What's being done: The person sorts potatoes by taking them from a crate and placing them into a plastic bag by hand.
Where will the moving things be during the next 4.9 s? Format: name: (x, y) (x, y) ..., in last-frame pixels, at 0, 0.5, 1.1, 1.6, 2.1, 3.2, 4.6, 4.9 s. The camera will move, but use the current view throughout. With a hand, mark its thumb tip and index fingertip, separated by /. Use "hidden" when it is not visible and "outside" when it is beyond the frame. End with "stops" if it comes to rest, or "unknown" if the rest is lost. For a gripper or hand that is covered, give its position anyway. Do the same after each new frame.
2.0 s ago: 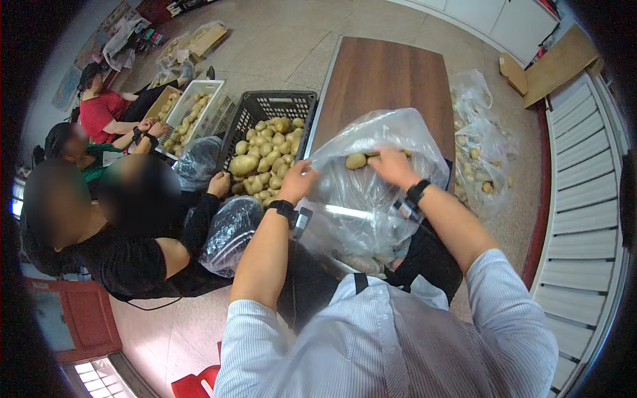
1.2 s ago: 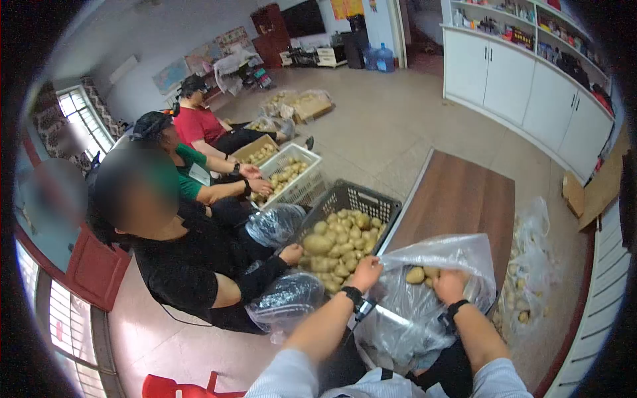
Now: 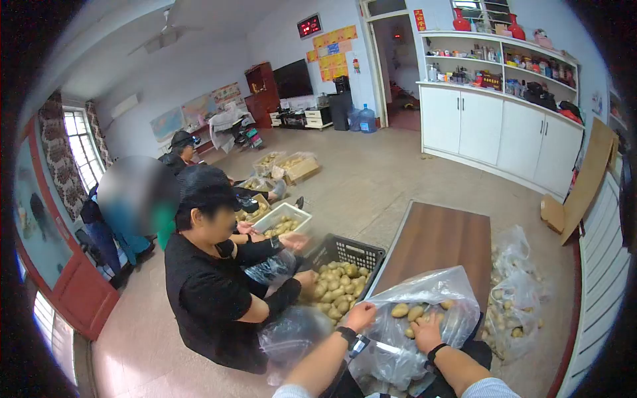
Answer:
yellow potato: (412, 330) (394, 323) (369, 305) hidden hidden hidden hidden hidden
yellow potato: hidden hidden hidden (424, 322) (423, 323) (410, 327) hidden hidden
left hand: (376, 310)/(376, 311) (387, 313)/(385, 315) (371, 302)/(372, 301) (346, 304)/(336, 307) (335, 305)/(329, 308) (346, 301)/(346, 305) (332, 297)/(337, 297) (331, 301)/(334, 300)
right hand: (416, 330)/(416, 325) (392, 332)/(396, 318) (413, 332)/(417, 320) (419, 333)/(418, 326) (418, 337)/(417, 328) (406, 329)/(409, 321) (402, 318)/(401, 309) (403, 322)/(398, 310)

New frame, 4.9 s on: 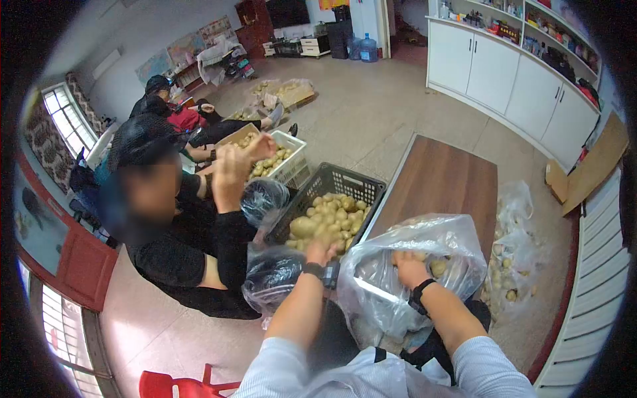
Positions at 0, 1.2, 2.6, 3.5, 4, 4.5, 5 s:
yellow potato: (397, 259) (394, 272) hidden hidden hidden hidden hidden
yellow potato: (416, 258) (416, 258) (417, 261) (412, 266) (409, 279) (402, 277) (374, 265)
left hand: (326, 238)/(329, 237) (358, 244)/(359, 246) (332, 236)/(333, 231) (326, 237)/(332, 236) (327, 244)/(322, 243) (340, 236)/(341, 235) (370, 254)/(370, 252)
right hand: (403, 266)/(398, 253) (387, 279)/(392, 273) (417, 271)/(421, 259) (411, 282)/(409, 271) (409, 290)/(408, 278) (398, 282)/(400, 272) (377, 267)/(373, 264)

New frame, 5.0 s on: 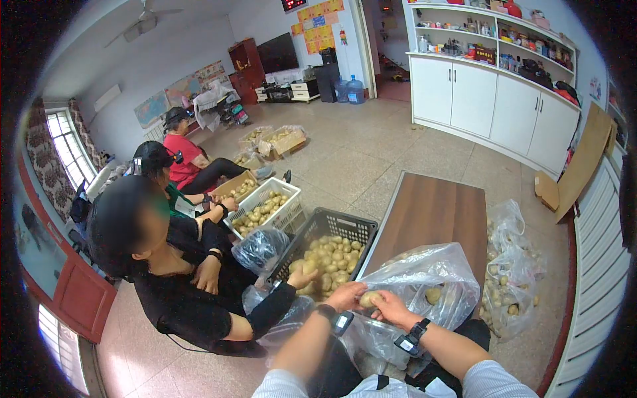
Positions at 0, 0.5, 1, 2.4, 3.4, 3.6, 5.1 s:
yellow potato: (370, 298) (363, 298) (347, 283) hidden hidden hidden hidden
yellow potato: (433, 296) (433, 296) (431, 291) (414, 303) (380, 296) (380, 296) hidden
left hand: (365, 289)/(366, 287) (366, 289)/(368, 294) (348, 277)/(349, 276) (330, 282)/(326, 282) (387, 295)/(386, 291) (386, 293)/(384, 292) (323, 274)/(327, 277)
right hand: (373, 299)/(369, 298) (376, 300)/(375, 299) (420, 296)/(426, 287) (410, 309)/(414, 298) (389, 288)/(381, 305) (390, 288)/(383, 305) (428, 299)/(440, 290)

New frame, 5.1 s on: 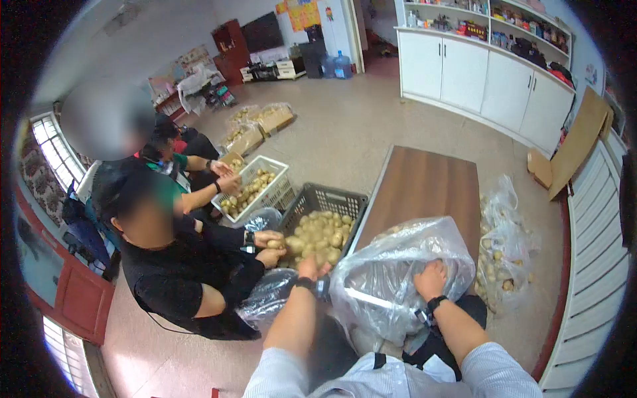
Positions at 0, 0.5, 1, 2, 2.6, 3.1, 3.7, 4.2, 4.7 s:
yellow potato: hidden hidden hidden (390, 283) (356, 270) (342, 261) hidden hidden hidden
left hand: (313, 251)/(317, 253) (311, 251)/(314, 253) (318, 253)/(322, 253) (332, 255)/(334, 256) (348, 257)/(356, 267) (337, 250)/(347, 258) (322, 255)/(326, 257) (360, 267)/(358, 264) (360, 257)/(356, 248)
right hand: (421, 274)/(433, 264) (432, 271)/(437, 269) (422, 278)/(422, 270) (388, 288)/(387, 282) (356, 272)/(355, 278) (372, 278)/(371, 279) (414, 272)/(419, 269) (441, 235)/(439, 233) (434, 238)/(437, 233)

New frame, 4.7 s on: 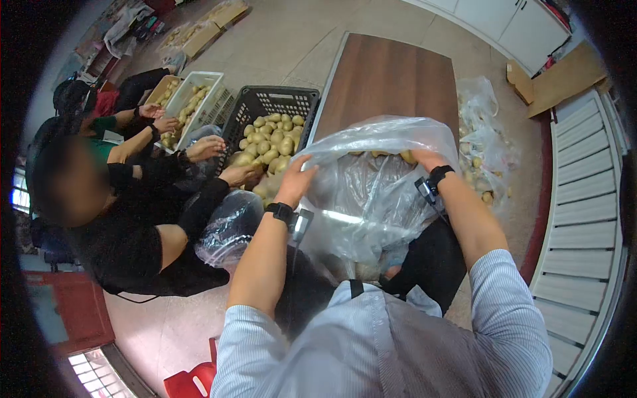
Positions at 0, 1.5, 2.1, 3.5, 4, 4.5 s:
clear plastic bag: (373, 189) (372, 189) (361, 196) stops
yellow potato: hidden (390, 167) (373, 186) (268, 170) hidden hidden
left hand: (315, 168)/(309, 157) (312, 168)/(312, 164) (298, 174)/(300, 173) (255, 164)/(264, 161) (250, 169)/(255, 168) (270, 173)/(270, 168)
right hand: (409, 140)/(412, 133) (390, 166)/(395, 157) (374, 192)/(370, 175) (366, 191)/(368, 178) (370, 176)/(373, 164) (368, 184)/(365, 165)

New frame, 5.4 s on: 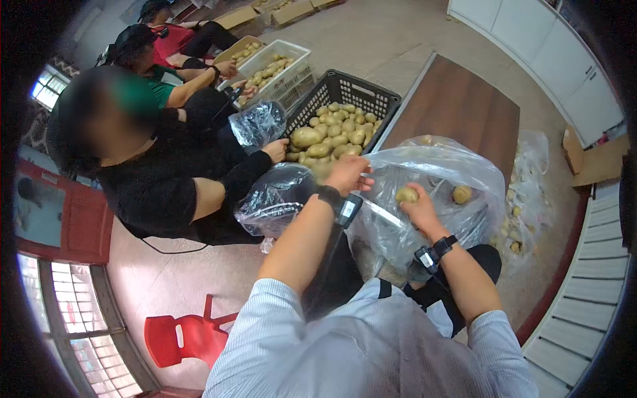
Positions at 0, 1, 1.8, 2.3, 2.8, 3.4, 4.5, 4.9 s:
yellow potato: (407, 196) (360, 159) (334, 152) hidden hidden hidden hidden hidden
yellow potato: (462, 194) (462, 194) (455, 193) (443, 200) (437, 203) (413, 199) (341, 150) hidden
left hand: (367, 161)/(368, 163) (355, 145)/(362, 153) (328, 144)/(333, 144) (329, 153)/(330, 154) (333, 147)/(337, 149) (373, 162)/(374, 167) (334, 142)/(341, 145) (355, 151)/(358, 154)
right hand: (402, 202)/(407, 188) (405, 198)/(409, 188) (450, 198)/(457, 191) (444, 201)/(448, 192) (437, 209)/(443, 195) (412, 195)/(410, 197) (410, 182)/(408, 184) (425, 160)/(424, 161)

